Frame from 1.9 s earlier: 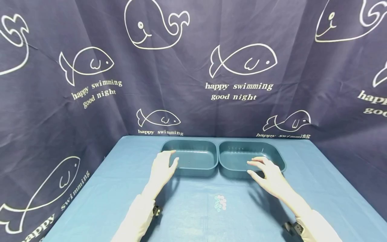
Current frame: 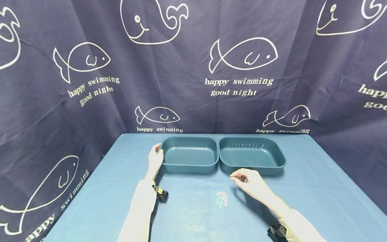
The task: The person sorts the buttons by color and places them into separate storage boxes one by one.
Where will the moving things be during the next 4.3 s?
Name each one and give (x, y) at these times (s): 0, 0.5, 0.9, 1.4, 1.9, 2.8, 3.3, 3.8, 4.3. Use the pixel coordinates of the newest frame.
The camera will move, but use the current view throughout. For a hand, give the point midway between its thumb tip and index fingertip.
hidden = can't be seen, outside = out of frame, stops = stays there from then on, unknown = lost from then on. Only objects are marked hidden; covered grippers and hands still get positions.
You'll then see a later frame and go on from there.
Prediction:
small pink button: (226, 196) (226, 196) (226, 196) (226, 196) (226, 197) (226, 197) (226, 194) (226, 186) (221, 175)
right hand: (235, 179) (231, 185) (231, 191) (230, 196) (230, 198) (232, 197) (233, 194) (232, 187) (226, 176)

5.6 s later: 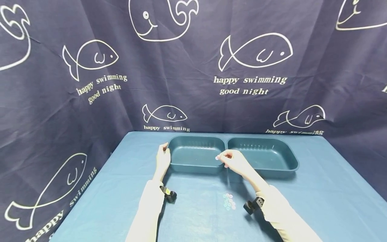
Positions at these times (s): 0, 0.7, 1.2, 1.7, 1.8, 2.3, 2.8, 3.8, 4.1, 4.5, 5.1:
small pink button: (217, 158) (211, 154) (207, 154) (204, 153) (204, 153) (202, 151) (199, 151) (197, 151) (199, 159) stops
right hand: (222, 159) (215, 154) (211, 154) (208, 153) (208, 153) stops

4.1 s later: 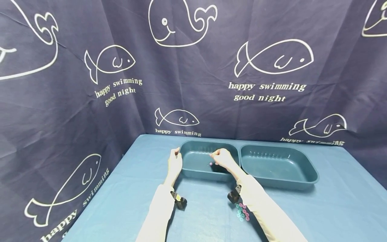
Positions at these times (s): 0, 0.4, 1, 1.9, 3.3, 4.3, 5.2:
right hand: (215, 157) (216, 157) (218, 158) (224, 162) (237, 176) (242, 184) (246, 191)

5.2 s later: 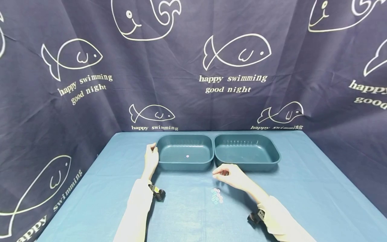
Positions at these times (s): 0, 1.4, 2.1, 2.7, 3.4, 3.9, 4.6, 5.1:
small pink button: (218, 191) (218, 191) (219, 191) (219, 191) (219, 190) (220, 188) (216, 182) (212, 177)
right hand: (218, 177) (223, 190) (222, 192) (224, 192) (225, 190) (226, 188) (222, 182) (217, 177)

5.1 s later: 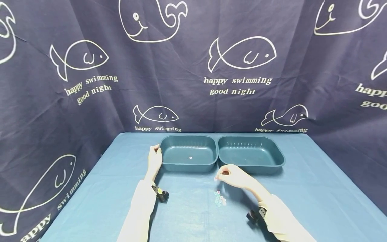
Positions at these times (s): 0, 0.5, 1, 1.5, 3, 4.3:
small pink button: (216, 179) (212, 170) (210, 167) (208, 163) (199, 155) (196, 151)
right hand: (221, 179) (217, 171) (214, 168) (212, 164) (204, 156) (201, 152)

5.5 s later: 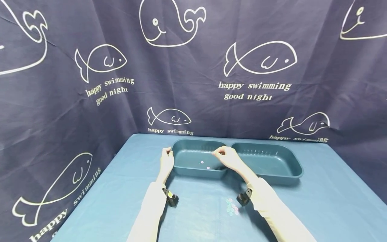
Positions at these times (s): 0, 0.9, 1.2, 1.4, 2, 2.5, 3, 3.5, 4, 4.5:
right hand: (217, 155) (226, 165) (229, 171) (231, 173) (235, 182) (236, 189) (236, 192) (236, 194) (236, 199) (236, 200)

